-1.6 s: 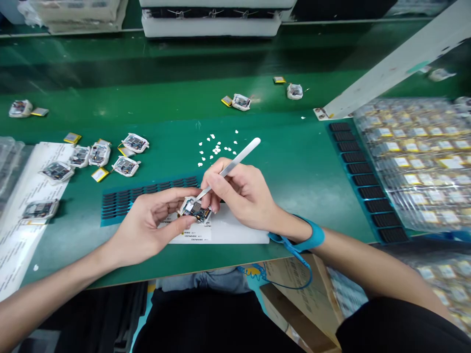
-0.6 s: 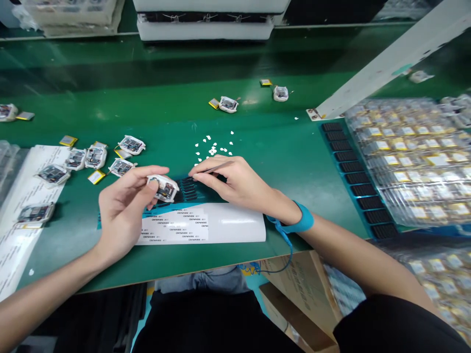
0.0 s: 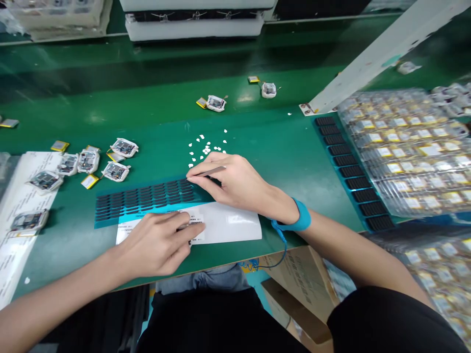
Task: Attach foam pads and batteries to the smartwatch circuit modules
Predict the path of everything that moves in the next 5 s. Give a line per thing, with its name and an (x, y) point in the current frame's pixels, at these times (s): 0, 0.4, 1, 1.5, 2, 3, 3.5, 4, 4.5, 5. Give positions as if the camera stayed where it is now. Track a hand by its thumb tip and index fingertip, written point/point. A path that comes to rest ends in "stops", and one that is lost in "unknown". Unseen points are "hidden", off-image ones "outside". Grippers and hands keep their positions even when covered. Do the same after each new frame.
metal tweezers: (208, 173) (209, 172) (206, 169) (213, 168) (214, 184) (224, 185) (227, 186) (232, 252) (222, 255) (207, 250)
white smartwatch module with battery: hidden hidden (168, 233) (141, 208) (108, 178) (122, 182) (131, 185) (151, 184) (148, 187) (143, 188)
left hand: (217, 231)/(232, 227) (219, 231)/(236, 220) (204, 211)/(223, 201) (215, 202)/(216, 181) (160, 164)/(172, 156) unknown
right hand: (222, 175)/(219, 180) (223, 175)/(222, 180) (222, 174)/(219, 179) (230, 159)/(221, 159) (231, 169)/(219, 166) (234, 166)/(219, 162) (236, 165)/(222, 165) (227, 219)/(216, 211) (221, 224)/(213, 214) (214, 223)/(208, 212)

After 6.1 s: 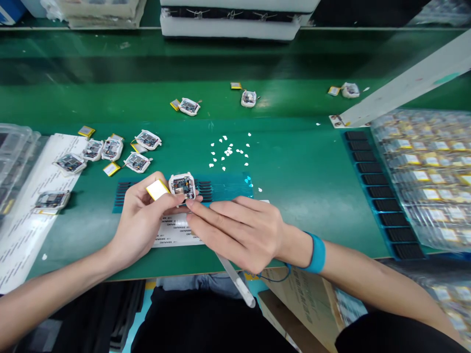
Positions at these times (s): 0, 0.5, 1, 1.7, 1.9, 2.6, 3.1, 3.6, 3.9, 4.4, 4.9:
metal tweezers: (221, 257) (248, 223) (240, 230) (215, 222) (219, 234) (235, 179) (219, 239) (216, 219) (211, 204) (212, 211) (208, 207)
white smartwatch module with battery: (182, 186) (187, 183) (166, 168) (52, 95) stops
white smartwatch module with battery: (189, 106) (189, 106) (189, 106) (189, 106) (192, 117) (218, 199) (200, 205) (189, 193) (188, 190) (184, 188) (191, 193)
left hand: (220, 191)/(199, 197) (220, 188)/(202, 199) (212, 169)/(192, 158) (187, 99)/(185, 99) unknown
right hand: (227, 227)/(223, 217) (243, 209)/(231, 204) (241, 203)/(234, 197) (236, 202)/(229, 197) (235, 211)/(228, 205) (259, 176)/(248, 173) (240, 204)/(241, 196) (245, 196)/(230, 185) (245, 193)/(230, 186) (252, 194)/(231, 191) (243, 192)/(236, 190)

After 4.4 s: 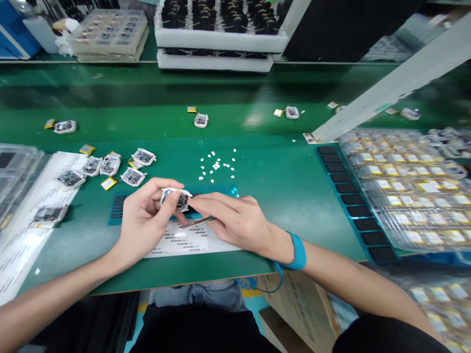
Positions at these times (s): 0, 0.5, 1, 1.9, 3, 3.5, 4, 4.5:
metal tweezers: (202, 221) (199, 217) (204, 211) (206, 211) (211, 202) (229, 162) (207, 212) (199, 227)
white smartwatch module with battery: (177, 199) (182, 203) (191, 218) (189, 214) (190, 213) (189, 209) (192, 209) (189, 213)
left hand: (213, 190)/(213, 187) (222, 194)/(221, 192) (226, 205)/(227, 205) (222, 202)/(227, 207) (221, 201)/(228, 203) (220, 197)/(226, 199) (222, 197)/(220, 189) (224, 205)/(215, 204)
right hand: (239, 204)/(221, 201) (231, 202)/(226, 201) (231, 202)/(224, 198) (234, 202)/(225, 201) (237, 199)/(227, 198) (257, 167)/(244, 163) (241, 194)/(229, 194) (239, 208)/(226, 197)

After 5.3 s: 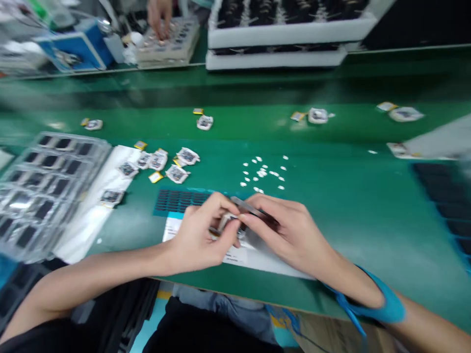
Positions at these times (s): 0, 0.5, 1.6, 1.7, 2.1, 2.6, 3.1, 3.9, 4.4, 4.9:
metal tweezers: (252, 210) (267, 217) (268, 189) (266, 191) (269, 193) (291, 185) (302, 187) (291, 188) (301, 190) (268, 184)
white smartwatch module with battery: (230, 224) (239, 231) (234, 211) (235, 212) (234, 209) (236, 211) (249, 220) (248, 222) (248, 223) (232, 187)
left hand: (272, 220)/(268, 213) (276, 225)/(271, 215) (264, 213)/(271, 211) (266, 214)/(269, 214) (265, 213)/(263, 211) (270, 215)/(273, 207) (280, 239)/(289, 213) (279, 241)/(291, 217) (273, 223)/(286, 213) (259, 189)/(263, 187)
right hand: (271, 214)/(276, 220) (276, 211)/(276, 217) (279, 205)/(283, 220) (278, 203)/(281, 218) (281, 202)/(280, 220) (306, 184)/(298, 202) (308, 193)/(302, 205) (300, 192)/(296, 204) (316, 191)/(306, 205) (285, 195)/(279, 199)

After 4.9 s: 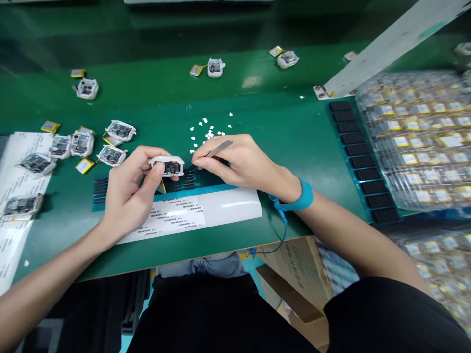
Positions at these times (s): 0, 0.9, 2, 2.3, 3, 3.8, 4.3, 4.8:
metal tweezers: (210, 154) (229, 142) (204, 211) (202, 215) (202, 217) (227, 212) (217, 218) (213, 225)
white smartwatch module with battery: (167, 167) (183, 184) (126, 153) (135, 158) (129, 160) (146, 173) (150, 171) (153, 172)
left hand: (200, 162)/(206, 159) (212, 183)/(225, 184) (189, 154)/(179, 164) (192, 158)/(182, 169) (193, 158)/(180, 169) (202, 169)/(190, 179) (199, 168)/(189, 181) (201, 172)/(190, 180)
right hand: (226, 162)/(228, 168) (246, 139)/(234, 133) (218, 199)/(208, 190) (218, 202)/(207, 189) (216, 203)/(207, 195) (232, 194)/(220, 193) (224, 202)/(216, 194) (221, 205)/(215, 198)

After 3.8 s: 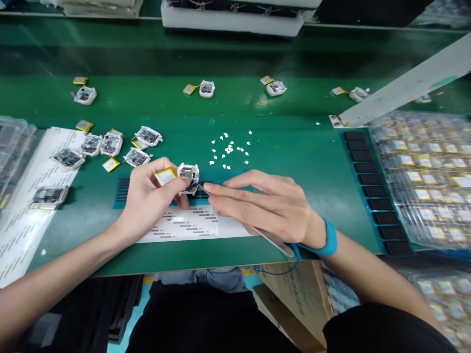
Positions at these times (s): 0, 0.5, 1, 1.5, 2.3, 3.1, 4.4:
metal tweezers: (247, 222) (236, 226) (231, 233) (247, 209) (222, 220) (218, 247) (212, 231)
white smartwatch module with battery: (188, 177) (190, 176) (191, 177) (194, 167) (106, 83) (52, 86) (52, 86)
white smartwatch module with battery: (85, 95) (85, 95) (85, 95) (85, 95) (85, 95) (0, 134) hidden
left hand: (224, 176)/(213, 185) (222, 176)/(211, 187) (222, 180)/(212, 186) (225, 169)/(212, 171) (177, 105)/(167, 89) (91, 126)/(90, 113) unknown
right hand: (253, 205)/(241, 202) (244, 211)/(237, 203) (240, 214)/(235, 207) (250, 195)/(241, 189) (244, 202)/(237, 196) (240, 221)/(231, 211) (233, 213)/(230, 203)

